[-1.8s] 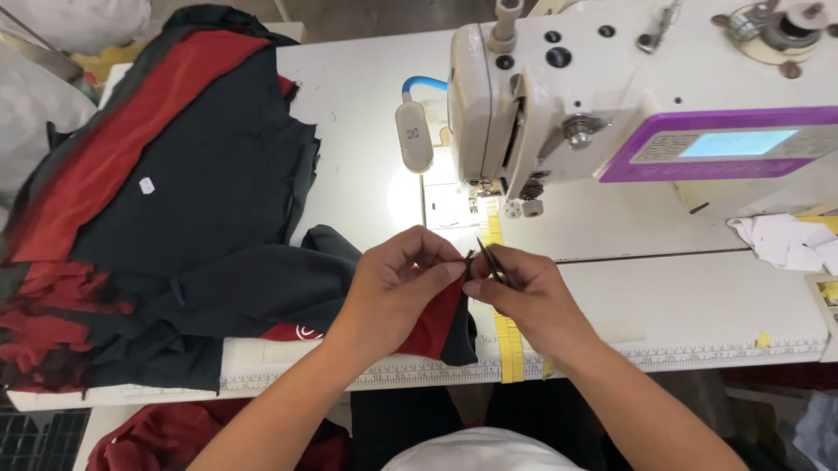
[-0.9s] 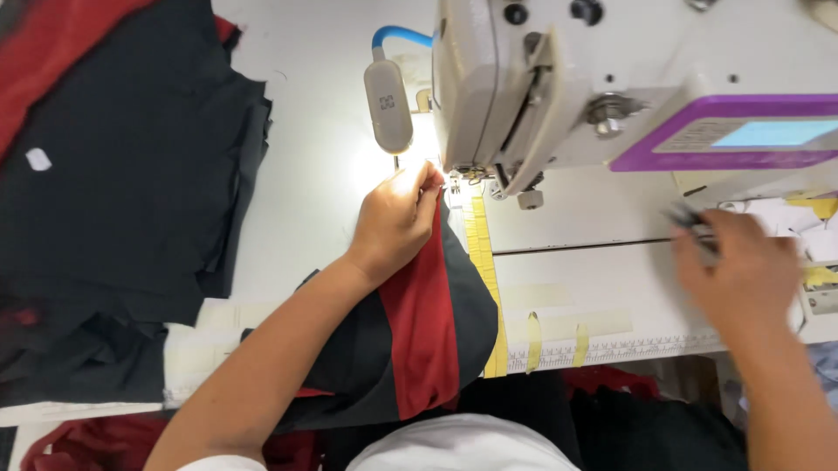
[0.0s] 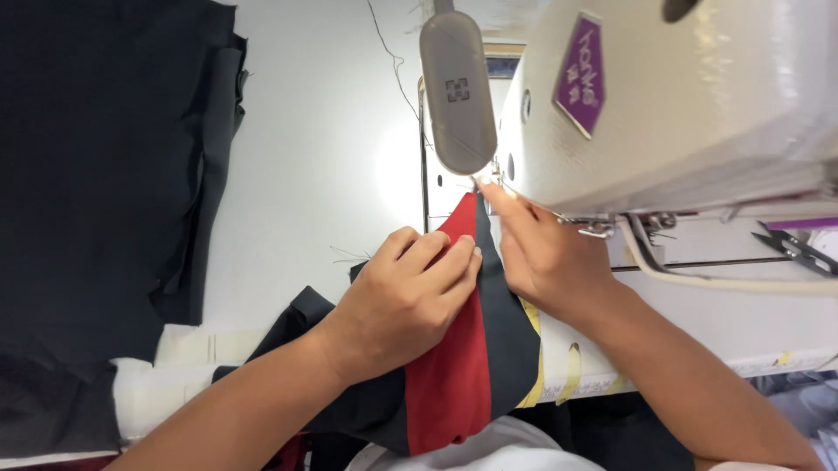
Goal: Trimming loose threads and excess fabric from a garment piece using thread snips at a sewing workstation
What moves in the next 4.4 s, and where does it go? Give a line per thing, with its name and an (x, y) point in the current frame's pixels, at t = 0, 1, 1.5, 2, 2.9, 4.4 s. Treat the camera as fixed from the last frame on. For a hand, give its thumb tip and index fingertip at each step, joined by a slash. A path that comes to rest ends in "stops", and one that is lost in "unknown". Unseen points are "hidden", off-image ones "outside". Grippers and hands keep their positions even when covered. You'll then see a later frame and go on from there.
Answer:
black and red garment piece: (426, 364) (427, 349) (425, 340) (431, 336) (419, 323) (426, 337)
black thread snips: (796, 249) (796, 249) (796, 249) (796, 249) (796, 241) (519, 213)
left hand: (464, 259)/(469, 257) (476, 195)/(470, 175) (484, 187)/(484, 153) (478, 204)/(457, 173) (462, 193)/(483, 174) (471, 209)/(504, 187)
right hand: (520, 227)/(485, 186) (518, 239)/(484, 221) (494, 236)/(514, 247) (511, 226)/(500, 225) (796, 270)/(802, 235) (503, 212)/(521, 203)

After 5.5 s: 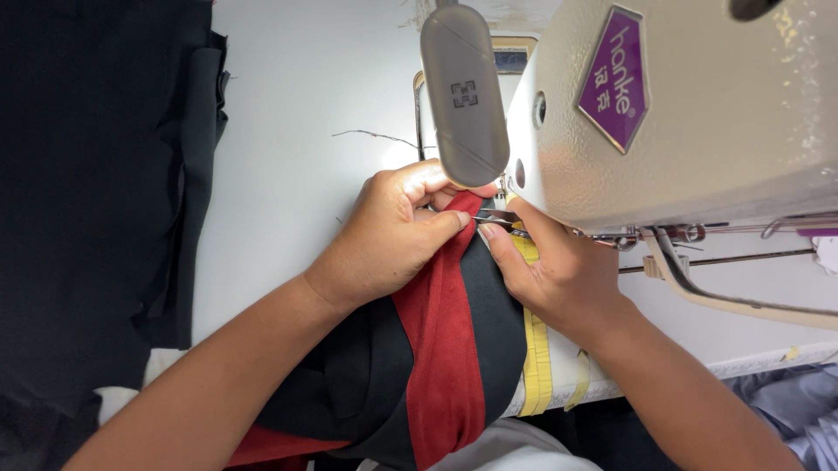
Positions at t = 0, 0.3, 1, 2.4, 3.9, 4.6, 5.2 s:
left hand: (459, 214)/(497, 188) (463, 209)/(498, 187) (462, 215)/(496, 185) (467, 211)/(499, 184) (471, 204)/(498, 185) (467, 211)/(496, 187) (477, 220)/(500, 185)
right hand: (490, 216)/(508, 214) (498, 220)/(521, 247) (500, 214)/(515, 212) (500, 215)/(516, 229) (496, 215)/(510, 221) (496, 219)/(512, 204) (496, 228)/(508, 202)

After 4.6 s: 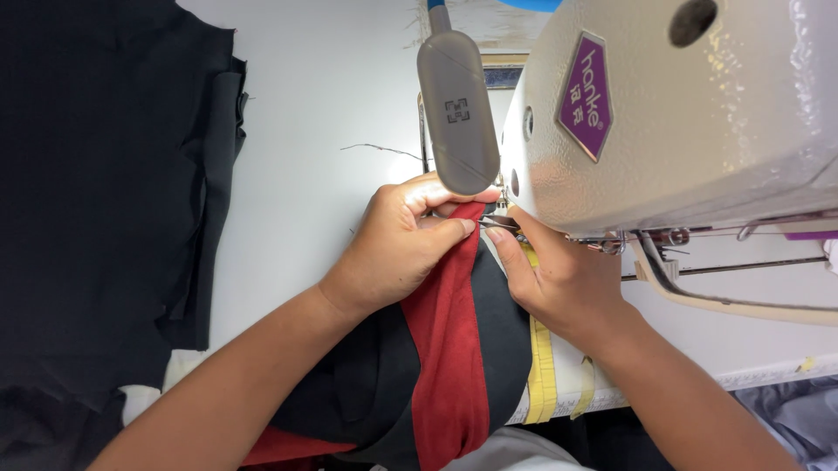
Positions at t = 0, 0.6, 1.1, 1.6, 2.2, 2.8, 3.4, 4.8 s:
black thread snips: (511, 226) (511, 227) (503, 231) (515, 233) (508, 236) (512, 237) (513, 235) (514, 247)
left hand: (469, 218)/(497, 194) (479, 226)/(501, 193) (473, 232)/(502, 195) (484, 232)/(501, 194) (480, 238)/(506, 197) stops
right hand: (498, 226)/(514, 211) (499, 234)/(511, 210) (494, 232)/(516, 225) (509, 242)/(513, 217) (507, 238)/(518, 225) (506, 239)/(521, 224) (512, 242)/(502, 249) (508, 252)/(530, 246)

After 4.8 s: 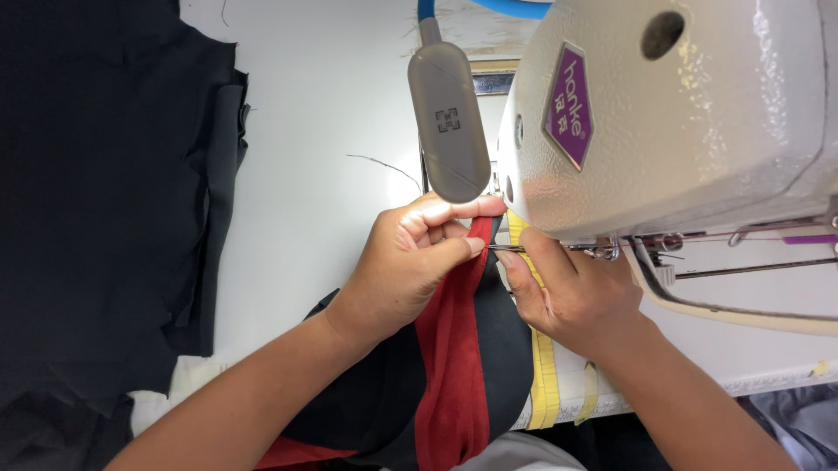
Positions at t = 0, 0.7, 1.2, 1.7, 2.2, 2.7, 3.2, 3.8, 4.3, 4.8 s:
black and red garment piece: (429, 361) (432, 362) (437, 373) (438, 376) (432, 364) (435, 365) (434, 362) (433, 360) stops
black thread snips: (515, 249) (553, 260) (522, 305) (536, 306) (550, 269) (558, 272) (555, 303) (569, 312) (520, 257) (516, 256)
left hand: (474, 240)/(501, 205) (486, 246)/(504, 211) (485, 253)/(498, 229) (493, 267)/(508, 245) (487, 249)/(496, 234) (489, 252)/(496, 230) (483, 245)/(475, 203) (481, 239)/(440, 224) (479, 235)/(444, 218) (473, 231)/(439, 222)
right hand: (508, 253)/(531, 247) (517, 251)/(516, 247) (512, 255)/(504, 254) (535, 259)/(527, 261) (505, 261)/(516, 277) (517, 258)/(525, 265) (519, 265)/(515, 257) (546, 269)/(534, 283) (505, 265)/(508, 251) (502, 259)/(509, 245)

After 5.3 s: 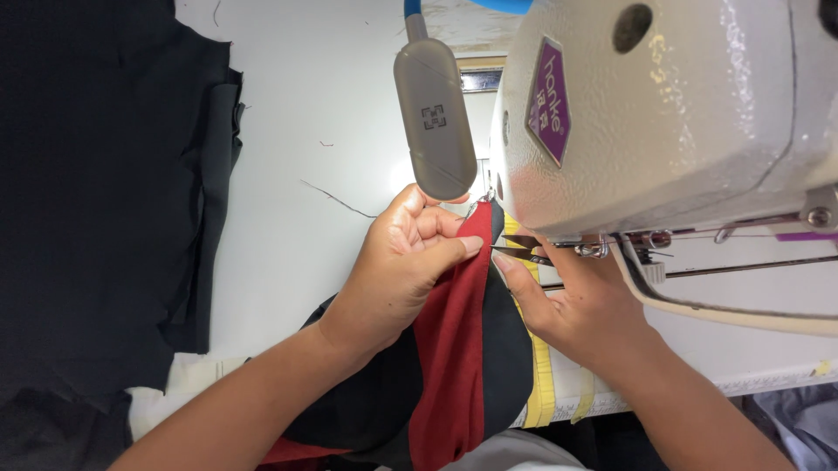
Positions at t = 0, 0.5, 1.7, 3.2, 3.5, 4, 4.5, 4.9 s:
black thread snips: (529, 250) (523, 250) (525, 257) (555, 256) (556, 260) (549, 265) (555, 294) (541, 292)
left hand: (475, 240)/(463, 217) (471, 238)/(467, 215) (475, 247)/(472, 214) (485, 247)/(483, 215) (505, 256)/(490, 199) (486, 245)/(476, 212) (477, 235)/(449, 214) (486, 244)/(462, 229)
right hand: (506, 261)/(515, 234) (507, 252)/(519, 231) (507, 258)/(510, 241) (515, 249)/(517, 244) (516, 246)/(519, 261) (502, 253)/(532, 282) (510, 257)/(506, 257) (514, 251)/(509, 261)

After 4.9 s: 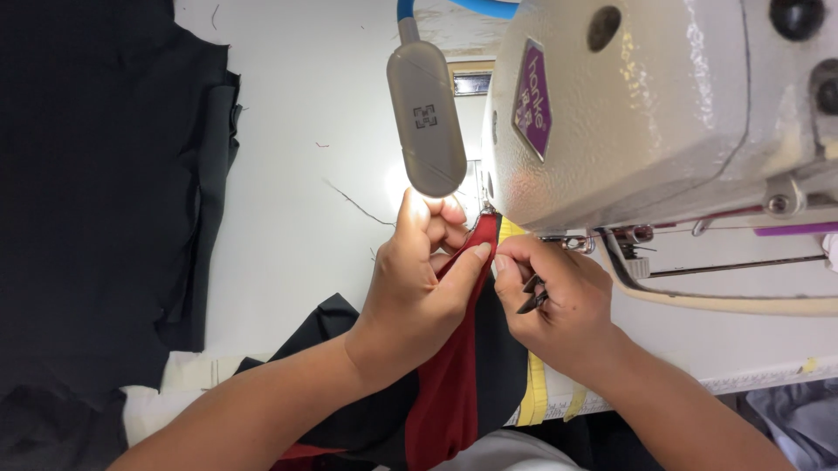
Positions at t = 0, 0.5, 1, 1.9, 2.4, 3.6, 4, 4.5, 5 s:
black and red garment piece: (427, 372) (424, 369) (424, 361) (421, 357) (420, 357) (386, 331) (365, 336) (371, 356) (377, 363)
black thread snips: (534, 294) (550, 283) (558, 280) (518, 262) (515, 265) (468, 292) (424, 313) (412, 339) (482, 296)
left hand: (480, 247)/(456, 232) (476, 244)/(452, 227) (474, 238)/(441, 222) (463, 233)/(434, 216) (458, 233)/(436, 214) (377, 186)/(377, 137) (343, 146)/(345, 125) (403, 224)/(399, 210) (405, 228)/(413, 202)
right hand: (507, 254)/(502, 264) (503, 256)/(500, 266) (516, 262)/(531, 285) (497, 271)/(498, 258) (497, 270)/(499, 268) (439, 289)/(432, 279) (410, 268)/(396, 245) (421, 320)/(395, 281) (440, 266)/(438, 247)

